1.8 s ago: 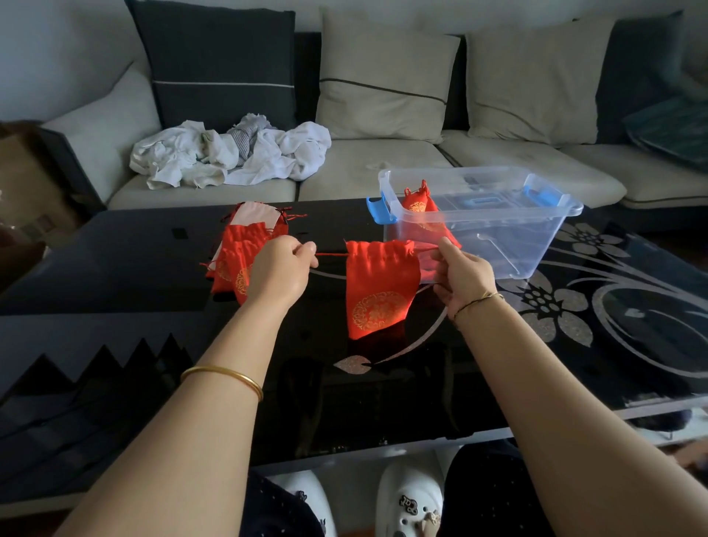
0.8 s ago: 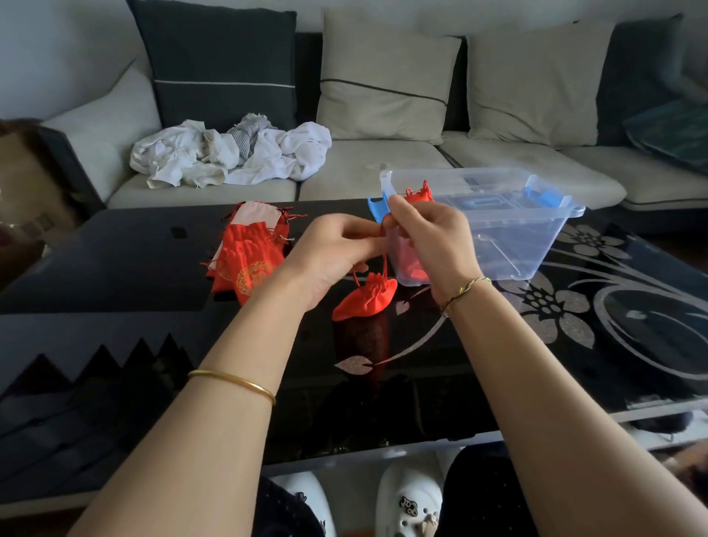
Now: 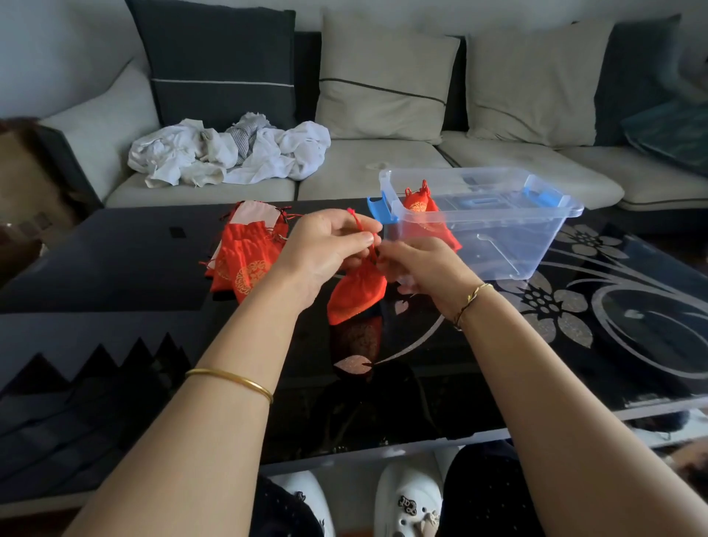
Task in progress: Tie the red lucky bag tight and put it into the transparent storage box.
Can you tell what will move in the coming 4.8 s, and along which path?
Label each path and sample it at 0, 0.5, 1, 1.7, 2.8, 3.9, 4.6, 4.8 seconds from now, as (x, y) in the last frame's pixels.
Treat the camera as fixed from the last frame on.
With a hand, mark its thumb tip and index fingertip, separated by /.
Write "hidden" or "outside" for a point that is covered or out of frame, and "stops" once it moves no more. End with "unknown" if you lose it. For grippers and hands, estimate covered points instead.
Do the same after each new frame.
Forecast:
red drawstring bag with gold emblem: (357, 292) (362, 320) (379, 299) (355, 301) (360, 298) (370, 302) (395, 267) (434, 238)
left hand: (367, 239)/(380, 230) (371, 228)/(387, 195) (343, 220)/(357, 220) (348, 222)/(358, 239) (360, 247)/(363, 251) (377, 250)/(376, 248) (378, 228)/(385, 233) (412, 186)/(416, 188)
right hand: (376, 243)/(375, 266) (371, 247)/(355, 254) (408, 221)/(406, 248) (418, 216)/(415, 238) (364, 258)/(367, 251) (378, 252)/(371, 256) (397, 262)/(403, 246) (437, 221)/(435, 212)

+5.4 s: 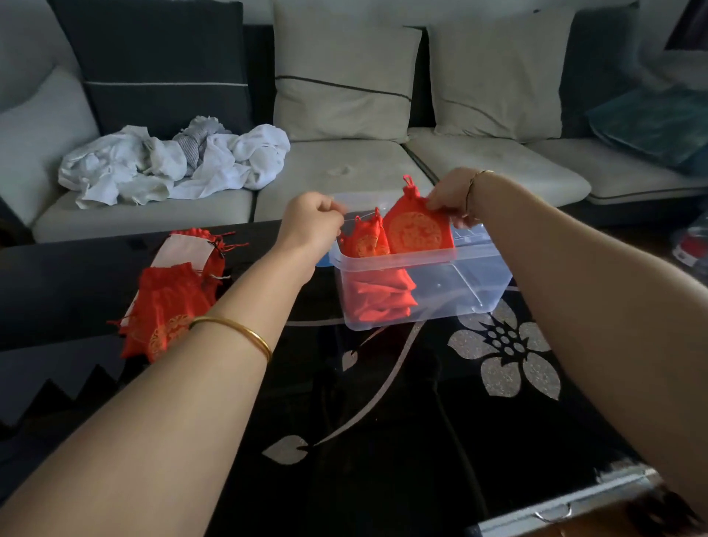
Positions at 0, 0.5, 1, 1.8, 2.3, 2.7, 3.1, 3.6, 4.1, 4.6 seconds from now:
red drawstring bag with gold emblem: (417, 227) (441, 262) (444, 294) stops
red drawstring bag with gold emblem: (168, 308) (168, 308) (168, 308) (180, 339) (299, 378) (294, 356) (303, 340) stops
left hand: (335, 216)/(348, 212) (321, 208)/(335, 201) (297, 211)/(314, 203) (204, 378)/(202, 350) (266, 354)/(241, 332) (247, 313)/(252, 341) (277, 331)/(273, 301) (221, 311)/(236, 305) (213, 312)/(231, 297) (198, 313)/(212, 327)
right hand: (435, 211)/(438, 215) (445, 236)/(451, 246) (436, 237)/(441, 233) (279, 347)/(271, 338) (305, 386)/(314, 340) (299, 377)/(325, 285) (329, 326)/(324, 306) (338, 314)/(321, 294) (342, 306)/(335, 301) (357, 296)/(358, 330)

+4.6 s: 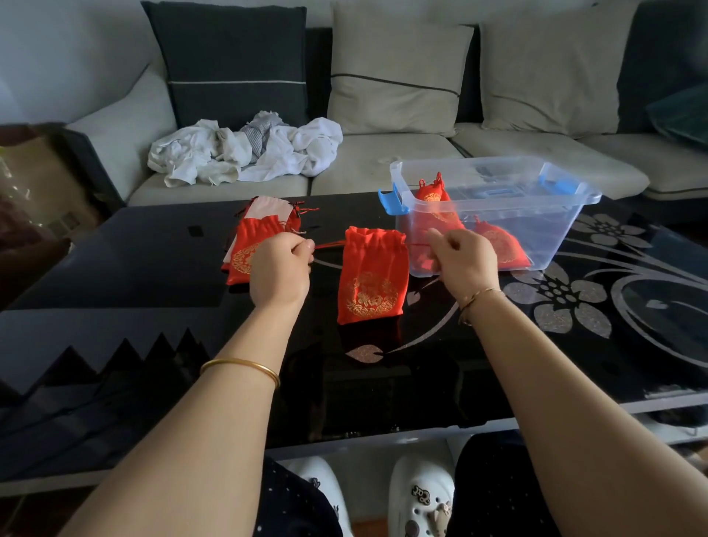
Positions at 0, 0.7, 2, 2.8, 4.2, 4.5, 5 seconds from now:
red drawstring bag with gold emblem: (373, 276) (363, 271) (369, 290) (373, 288) (381, 292) (376, 290) (388, 288)
left hand: (304, 236)/(311, 251) (293, 181)/(319, 194) (383, 224)/(401, 208) (338, 208)/(355, 217) (377, 232)/(382, 235) (371, 233)/(374, 233) (382, 236)/(389, 229)
right hand: (432, 229)/(432, 256) (445, 206)/(439, 221) (394, 227)/(377, 226) (417, 207)/(407, 238) (396, 236)/(390, 229) (378, 242)/(379, 235) (393, 234)/(391, 243)

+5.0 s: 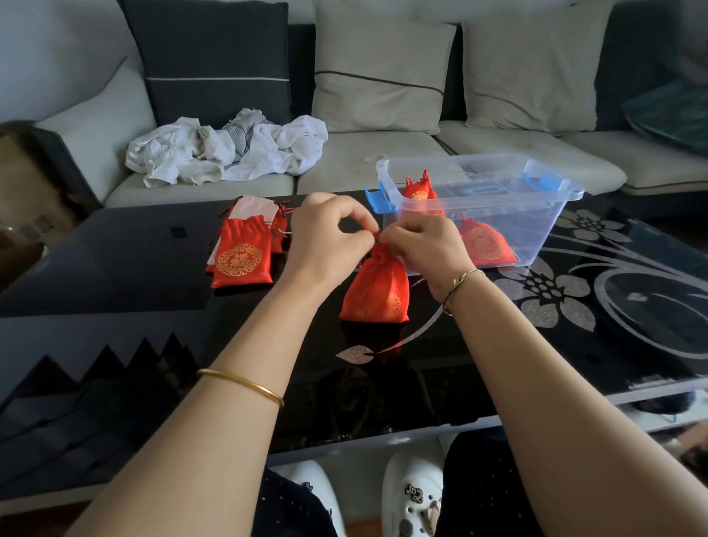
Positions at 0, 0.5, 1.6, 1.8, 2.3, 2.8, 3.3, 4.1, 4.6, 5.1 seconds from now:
red drawstring bag with gold emblem: (377, 288) (377, 293) (438, 235) (475, 159) (486, 239) stops
red drawstring bag with gold emblem: (242, 252) (242, 252) (242, 252) (242, 252) (242, 252) (240, 252) (258, 251) (341, 343) (359, 313) (363, 285)
left hand: (370, 235)/(378, 229) (379, 237)/(377, 231) (401, 176)/(409, 183) (390, 153)/(392, 154) (354, 175)/(362, 165) (281, 286)/(262, 272) (275, 282)/(266, 267) (317, 301)/(308, 295) (360, 252)/(358, 251) (354, 266)/(345, 239)
right hand: (381, 234)/(380, 242) (380, 239)/(379, 246) (450, 230)/(444, 227) (492, 141)/(487, 149) (500, 188)/(496, 183) (361, 233)/(344, 230) (349, 283)/(339, 284) (378, 314)/(367, 284) (397, 269)/(370, 255) (404, 239)/(393, 243)

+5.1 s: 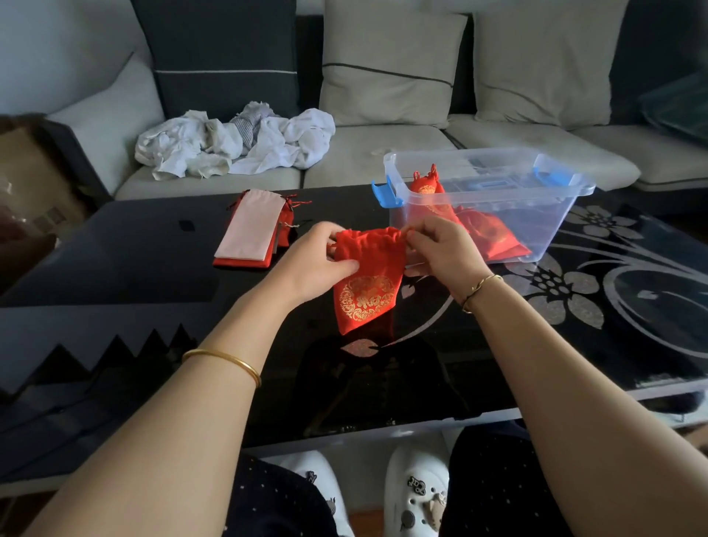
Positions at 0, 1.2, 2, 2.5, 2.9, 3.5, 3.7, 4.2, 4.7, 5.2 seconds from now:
red drawstring bag with gold emblem: (368, 279) (369, 263) (363, 279) (376, 302) (357, 283) (356, 302) (356, 294) (364, 284) (357, 290) (361, 292)
left hand: (360, 260)/(351, 233) (283, 215)/(297, 241) (374, 199)/(388, 191) (381, 191)/(387, 197) (373, 216)/(386, 203) (368, 202)/(381, 172) (362, 203)/(371, 194) (300, 218)/(310, 233) (375, 234)/(376, 237) (361, 226)/(367, 236)
right hand: (410, 233)/(399, 237) (439, 233)/(441, 238) (405, 164)/(393, 190) (388, 192)/(385, 219) (393, 218)/(385, 240) (371, 221)/(362, 232) (393, 202)/(386, 223) (420, 219)/(420, 233) (396, 179)/(390, 203) (382, 228)/(374, 223)

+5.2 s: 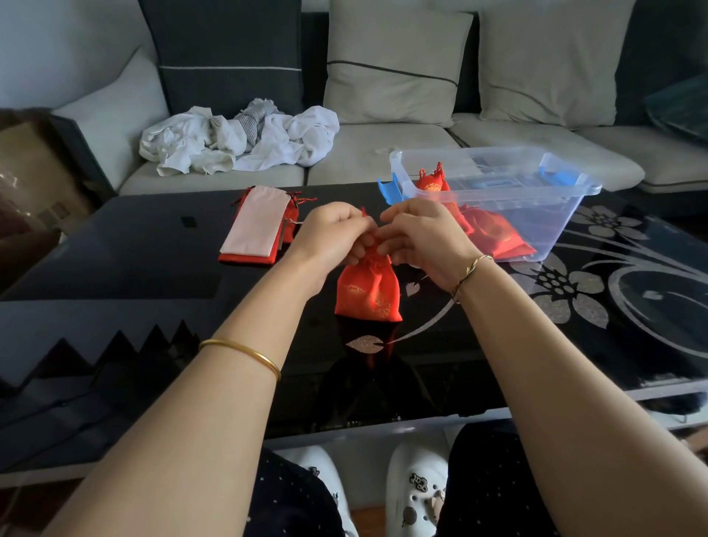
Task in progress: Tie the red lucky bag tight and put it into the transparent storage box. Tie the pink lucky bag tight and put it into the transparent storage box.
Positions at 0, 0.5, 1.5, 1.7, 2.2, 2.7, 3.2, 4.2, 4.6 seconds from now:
red drawstring bag with gold emblem: (368, 288) (365, 287) (381, 283) (380, 280) (408, 256) (524, 125) (494, 231) stops
pink drawstring bag: (256, 221) (256, 221) (256, 221) (256, 221) (256, 221) (256, 221) (256, 221) (279, 237) (327, 232)
red drawstring bag with gold emblem: (247, 258) (247, 258) (247, 258) (247, 258) (247, 258) (247, 258) (247, 258) (276, 250) (255, 273)
left hand: (368, 222)/(374, 232) (356, 222)/(362, 224) (377, 229)/(375, 229) (358, 220)/(361, 227) (392, 193)/(401, 202) (424, 148)/(437, 152) (347, 169)/(354, 161) (296, 268)/(286, 270) (321, 242)/(322, 234)
right hand: (390, 224)/(381, 219) (369, 228)/(364, 227) (384, 232)/(378, 234) (415, 236)/(412, 225) (414, 258)/(415, 250) (536, 109)/(527, 117) (505, 159)/(494, 157) (357, 254)/(343, 260) (345, 233)/(337, 256)

